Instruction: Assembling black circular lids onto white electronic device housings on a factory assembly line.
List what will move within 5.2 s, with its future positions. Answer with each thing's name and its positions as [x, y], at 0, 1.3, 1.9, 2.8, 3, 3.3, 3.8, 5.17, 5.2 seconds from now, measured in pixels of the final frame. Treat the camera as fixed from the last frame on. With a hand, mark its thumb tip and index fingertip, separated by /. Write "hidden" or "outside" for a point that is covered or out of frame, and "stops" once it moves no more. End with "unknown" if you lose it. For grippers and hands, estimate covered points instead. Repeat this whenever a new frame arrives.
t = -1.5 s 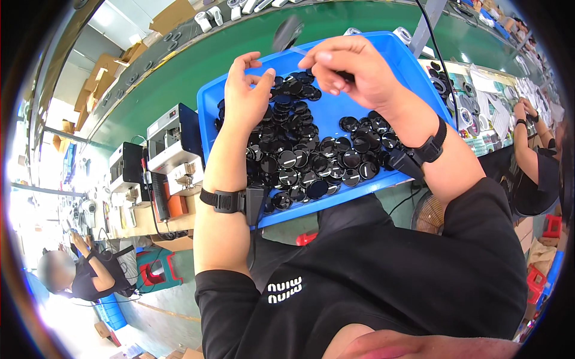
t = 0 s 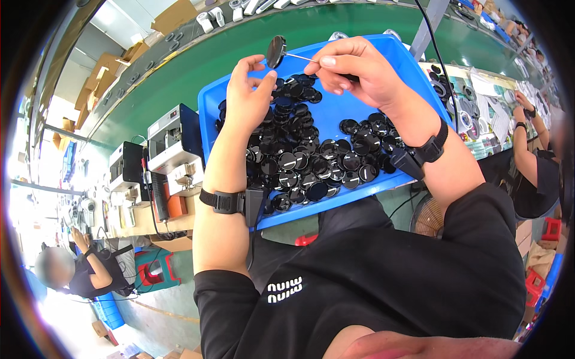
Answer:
small black-handled screwdriver: [341, 74] [354, 66] [360, 56] [360, 64] [351, 72] [324, 78] [320, 95] [326, 116] [326, 116]
black circular lid: [276, 52] [290, 40] [300, 19] [320, 20] [285, 52] [282, 78] [252, 76] [304, 89] [310, 85]
white device housing: [338, 36] [338, 36] [338, 36] [338, 36] [338, 36] [338, 36] [338, 36] [292, 90] [294, 92]
left hand: [274, 75]/[262, 60] [277, 75]/[265, 61] [277, 78]/[265, 65] [278, 78]/[266, 65] [278, 72]/[270, 61] [278, 67]/[288, 51] [245, 59]/[257, 56] [316, 92]/[318, 83] [313, 88]/[312, 78]
right hand: [324, 57]/[306, 67] [342, 50]/[319, 58] [345, 37]/[325, 44] [342, 43]/[325, 56] [329, 55]/[320, 71] [307, 67]/[306, 80] [317, 97]/[319, 98] [325, 61]/[305, 58] [327, 60]/[308, 56]

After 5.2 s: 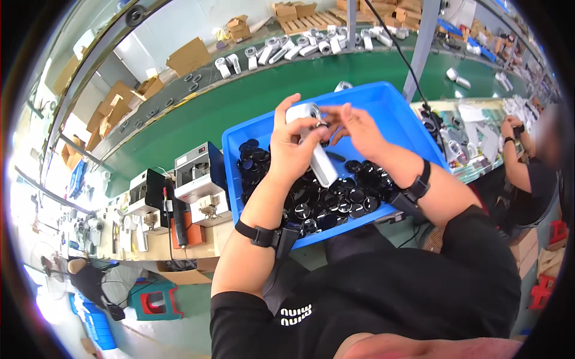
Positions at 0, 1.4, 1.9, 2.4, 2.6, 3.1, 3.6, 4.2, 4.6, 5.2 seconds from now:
black circular lid: [322, 131] [324, 139] [330, 145] [331, 148] [331, 153] [338, 155] [306, 115] [259, 104] [237, 101] [237, 101]
white device housing: [311, 136] [328, 121] [325, 116] [322, 119] [322, 122] [324, 131] [319, 134] [256, 88] [241, 107] [241, 107]
white device housing: [343, 87] [343, 87] [343, 87] [343, 87] [343, 87] [343, 87] [343, 87] [343, 87] [327, 104] [307, 127]
left hand: [324, 133]/[323, 126] [317, 150]/[307, 103] [329, 157]/[320, 113] [331, 150]/[318, 121] [332, 151]/[319, 128] [335, 154]/[324, 128] [293, 113]/[300, 98] [285, 111]/[280, 101] [285, 106]/[278, 101] [330, 128]/[312, 94]
right hand: [335, 110]/[319, 107] [335, 142]/[333, 134] [339, 146]/[337, 140] [339, 153]/[339, 139] [340, 154]/[346, 143] [343, 150]/[347, 127] [322, 126]/[317, 116] [276, 77]/[279, 83] [297, 90]/[295, 82] [319, 128]/[316, 81]

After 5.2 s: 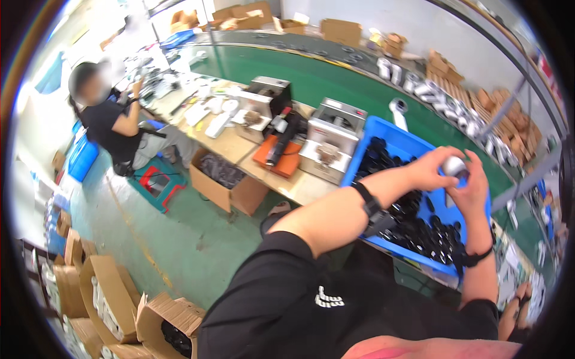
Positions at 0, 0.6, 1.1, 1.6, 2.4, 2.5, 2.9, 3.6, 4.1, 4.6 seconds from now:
white device housing: [454, 171] [458, 177] [461, 180] [447, 168] [496, 184] [496, 185] [496, 186] [493, 186] [485, 183] [470, 186]
black circular lid: hidden hidden hidden [435, 219] [465, 186] [467, 185] [469, 188] [469, 192] [469, 194] [477, 206]
left hand: [453, 183]/[460, 153] [442, 152]/[448, 139] [444, 154]/[445, 132] [430, 133]/[432, 125] [460, 189]/[458, 132] [457, 193]/[460, 134] [457, 187]/[464, 141] [456, 193]/[465, 150] [462, 198]/[467, 156] [466, 210]/[478, 170]
right hand: [444, 177]/[468, 148] [433, 185]/[437, 192] [442, 180]/[436, 189] [430, 227]/[436, 217] [463, 189]/[468, 185] [463, 192]/[470, 185] [464, 193]/[471, 186] [466, 197]/[473, 190] [462, 202]/[473, 194] [462, 211]/[478, 201]

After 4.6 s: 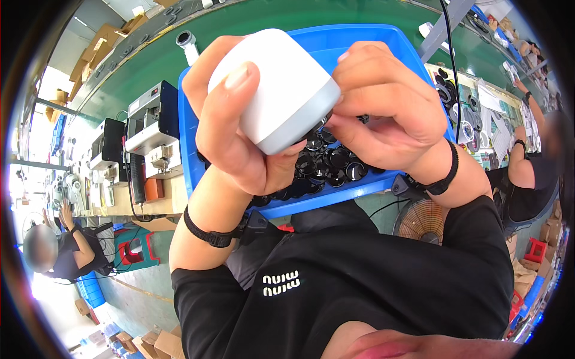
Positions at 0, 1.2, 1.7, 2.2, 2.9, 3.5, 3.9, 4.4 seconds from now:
white device housing: [277, 90] [269, 65] [213, 22] [220, 22] stops
black circular lid: [319, 125] [241, 42] [230, 27] [220, 12] stops
white device housing: hidden hidden hidden hidden outside [282, 68] [256, 56] [259, 63]
black circular lid: hidden hidden [337, 116] [337, 116] [337, 116] [337, 116] [337, 116] [322, 90]
left hand: [312, 135]/[243, 54] [230, 46]/[243, 40] [292, 67]/[273, 46] [300, 79]/[291, 56] [293, 67]/[262, 25] [286, 64]/[259, 12] [258, 44]/[228, 12] [259, 48]/[236, 6]
right hand: [331, 122]/[337, 96] [284, 95]/[281, 77] [295, 1]/[293, 9] [361, 6]/outside outside [300, 80]/[292, 73] [313, 98]/[324, 96] [322, 102]/[323, 86]

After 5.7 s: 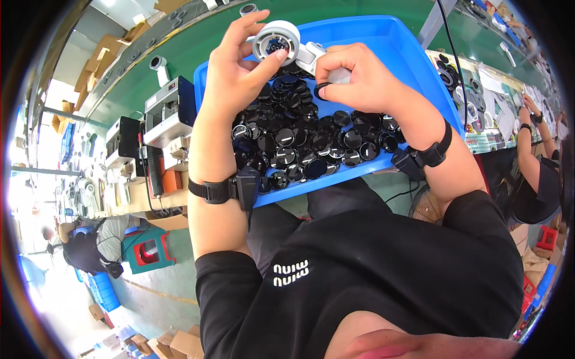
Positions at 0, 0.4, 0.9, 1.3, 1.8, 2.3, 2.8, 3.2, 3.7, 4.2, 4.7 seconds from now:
white device housing: [298, 52] [305, 63] [294, 55] [294, 53] [299, 46] [297, 48] [294, 58] [298, 61] [303, 72] [236, 58] [260, 15]
black circular lid: [323, 91] [332, 94] [319, 67] [328, 54] [325, 79] [322, 81] [324, 87] [331, 89] [317, 59] [269, 20] [259, 18]
left hand: [283, 53]/[266, 20] [291, 67]/[286, 34] [298, 52]/[257, 4] [314, 77]/[284, 10] [328, 95]/[312, 24] [331, 91]/[314, 34] [328, 91]/[303, 52] [336, 89]/[320, 55] [313, 55]/[314, 24] [276, 35]/[242, 23] [168, 345]/[169, 332]
right hand: [326, 93]/[324, 84] [338, 93]/[334, 86] [324, 78]/[320, 61] [331, 63]/[329, 49] [340, 75]/[337, 71] [333, 87]/[332, 71] [335, 88]/[341, 73] [334, 90]/[346, 73] [324, 65]/[315, 19] [325, 41]/[312, 42] [278, 9]/[278, 9]

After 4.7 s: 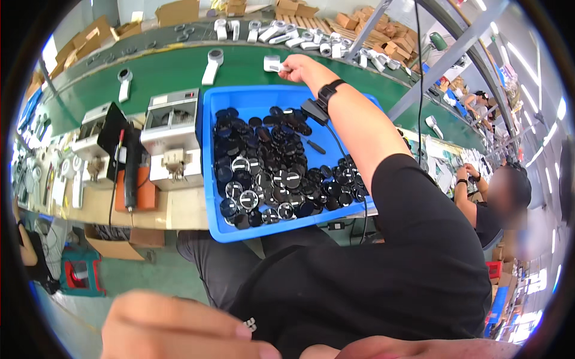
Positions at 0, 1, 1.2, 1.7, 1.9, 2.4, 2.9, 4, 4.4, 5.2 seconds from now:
small black-handled screwdriver: [316, 147] [316, 147] [316, 147] [319, 146] [313, 143] [337, 118] [359, 116] [359, 119] [358, 119] [375, 104]
black circular lid: [292, 70] [283, 61] stops
black circular lid: hidden hidden hidden hidden hidden [318, 168] [307, 86] [313, 87] [320, 84] [343, 65]
left hand: outside/[279, 349] outside outside [426, 297]/[421, 266] [348, 158]/[345, 148] [321, 171]/[322, 165] [298, 85]/[299, 84] [305, 87]/[305, 85] [317, 96]/[309, 85] [320, 103]/[315, 69]
right hand: [280, 64]/[278, 63] [309, 106]/[315, 80] [309, 116]/[316, 84] [305, 146]/[311, 135] [313, 148]/[316, 140] [334, 122]/[330, 120] [345, 113]/[334, 100] [346, 119]/[335, 106] [345, 118]/[336, 104] [367, 105]/[355, 88]

